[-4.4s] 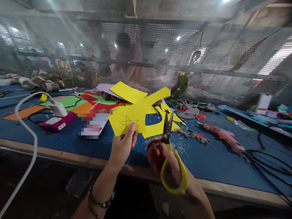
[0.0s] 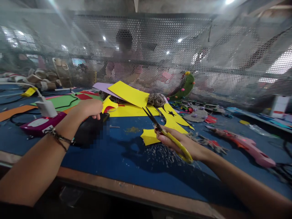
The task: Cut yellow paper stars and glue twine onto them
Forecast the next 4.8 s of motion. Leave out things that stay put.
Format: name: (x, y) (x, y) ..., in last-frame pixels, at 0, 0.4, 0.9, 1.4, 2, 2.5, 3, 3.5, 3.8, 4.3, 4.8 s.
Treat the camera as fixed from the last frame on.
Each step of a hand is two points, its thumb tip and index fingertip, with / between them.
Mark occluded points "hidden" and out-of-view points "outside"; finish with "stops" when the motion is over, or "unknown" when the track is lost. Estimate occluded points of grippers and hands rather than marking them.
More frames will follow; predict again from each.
yellow paper with drawn star: (109, 104) (116, 79) (137, 86) (136, 93) (144, 95) (147, 97) (146, 98) (146, 99) (146, 99) (149, 100) (149, 102)
scissors with yellow and red handles: (165, 134) (165, 134) (165, 136) (164, 139) (166, 140) (167, 141) (167, 142) (167, 141) (166, 140) (165, 140) (167, 141)
left hand: (101, 104)/(100, 103) (113, 89)/(115, 98) (133, 101)/(136, 117) (133, 104)/(137, 114) (140, 109)/(143, 122) (144, 113)/(148, 128) (144, 115)/(147, 128) (144, 114)/(147, 128) (144, 114)/(147, 128) (144, 115)/(147, 129) (146, 116)/(148, 131)
right hand: (156, 136)/(158, 138) (157, 137)/(160, 140) (156, 140)/(160, 142) (156, 144)/(155, 142) (156, 143)/(155, 144) (162, 145)/(154, 143) (164, 144)/(161, 149) (162, 141)/(163, 149) (163, 141)/(163, 149) (161, 142)/(161, 149) (165, 143)/(163, 150)

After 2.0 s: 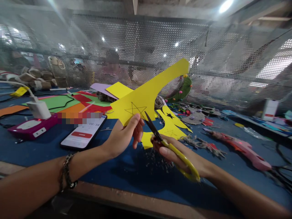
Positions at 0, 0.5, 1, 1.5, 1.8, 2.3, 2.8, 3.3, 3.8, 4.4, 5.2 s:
yellow paper with drawn star: (144, 97) (147, 99) (146, 101) (146, 101) (146, 102) (149, 102) (149, 104) (149, 104) (154, 103) (154, 105) (156, 105)
left hand: (140, 112)/(143, 125) (143, 117)/(148, 132) (143, 119)/(147, 132) (143, 117)/(147, 132) (143, 117)/(146, 132) (143, 118)/(146, 133) (146, 119)/(148, 135) (146, 120)/(148, 137) (147, 122)/(149, 138) (149, 125)/(153, 142) (131, 108)/(137, 118)
right hand: (157, 148)/(154, 148) (163, 151)/(153, 147) (165, 149)/(160, 154) (163, 147)/(163, 154) (163, 146)/(163, 154) (162, 148)/(161, 154) (166, 149)/(163, 155) (166, 149)/(164, 154) (166, 154)/(159, 152) (167, 152)/(155, 152) (171, 146)/(162, 149)

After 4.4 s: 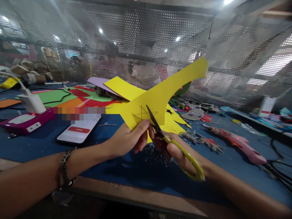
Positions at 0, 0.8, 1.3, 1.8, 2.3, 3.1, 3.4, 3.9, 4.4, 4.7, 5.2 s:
yellow paper with drawn star: (154, 99) (157, 98) (150, 94) (142, 102) (139, 102) (139, 102) (139, 101) (139, 103) (139, 100) (142, 99) (148, 103)
scissors with yellow and red handles: (169, 142) (170, 136) (174, 134) (171, 137) (172, 140) (171, 139) (171, 139) (170, 138) (170, 137) (170, 135) (171, 135)
left hand: (150, 120)/(152, 137) (130, 101)/(137, 112) (142, 114)/(142, 116) (148, 117)/(149, 128) (149, 119)/(150, 128) (150, 118)/(152, 127) (149, 117)/(149, 129) (148, 117)/(147, 130) (149, 116)/(152, 125) (147, 113)/(148, 121) (151, 121)/(149, 131)
right hand: (168, 147)/(155, 147) (171, 141)/(161, 144) (176, 137)/(171, 146) (177, 139)/(170, 152) (177, 138)/(166, 153) (175, 138)/(169, 155) (174, 137)/(168, 155) (170, 135)/(170, 153) (166, 132)/(169, 152) (167, 131)/(167, 148) (168, 130)/(162, 147)

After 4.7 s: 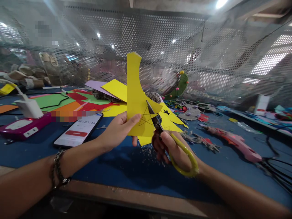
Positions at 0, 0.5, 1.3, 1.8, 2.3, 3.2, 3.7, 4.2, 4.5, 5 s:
yellow paper with drawn star: (137, 101) (142, 105) (152, 100) (164, 90) (163, 90) (155, 101) (156, 99) (159, 103) stops
scissors with yellow and red handles: (165, 136) (166, 135) (163, 135) (175, 124) (175, 124) (164, 142) (168, 141) (168, 142) (169, 142) (166, 140)
left hand: (142, 114)/(144, 122) (146, 122)/(144, 132) (130, 103)/(135, 104) (133, 121)/(131, 126) unknown
right hand: (161, 131)/(163, 149) (163, 130)/(158, 148) (159, 128)/(164, 152) (179, 112)/(168, 135) (178, 114)/(167, 136) (161, 133)/(162, 162) (177, 150)/(162, 154) (177, 152)/(161, 150) (176, 149)/(162, 149) (177, 151)/(159, 149)

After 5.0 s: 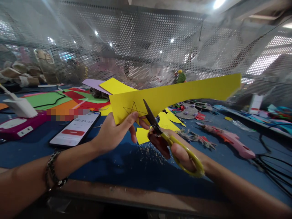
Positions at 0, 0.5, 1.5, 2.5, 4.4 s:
yellow paper with drawn star: (156, 99) (156, 99) (158, 107) (156, 110) (154, 112)
left hand: (139, 111)/(142, 119) (140, 111)/(142, 120) (137, 111)/(137, 125) (138, 114)/(134, 128) (139, 117)/(133, 134)
right hand: (175, 148)/(157, 147) (170, 148)/(151, 142) (165, 148)/(162, 150) (164, 150)/(152, 147) (160, 149)/(154, 148)

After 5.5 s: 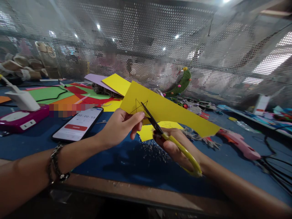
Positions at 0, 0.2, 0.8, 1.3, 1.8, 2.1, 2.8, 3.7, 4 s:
left hand: (143, 114)/(139, 129) (144, 114)/(139, 129) (141, 110)/(140, 126) (138, 105)/(146, 117) (143, 110)/(143, 129) (144, 111)/(144, 130) (144, 113)/(144, 131) (149, 114)/(142, 141) (150, 116)/(156, 139)
right hand: (166, 144)/(167, 146) (165, 143)/(168, 147) (162, 144)/(166, 147) (167, 147)/(156, 144) (170, 145)/(161, 147) (170, 143)/(164, 149) (173, 144)/(160, 148) (180, 139)/(164, 151) (183, 139)/(164, 152)

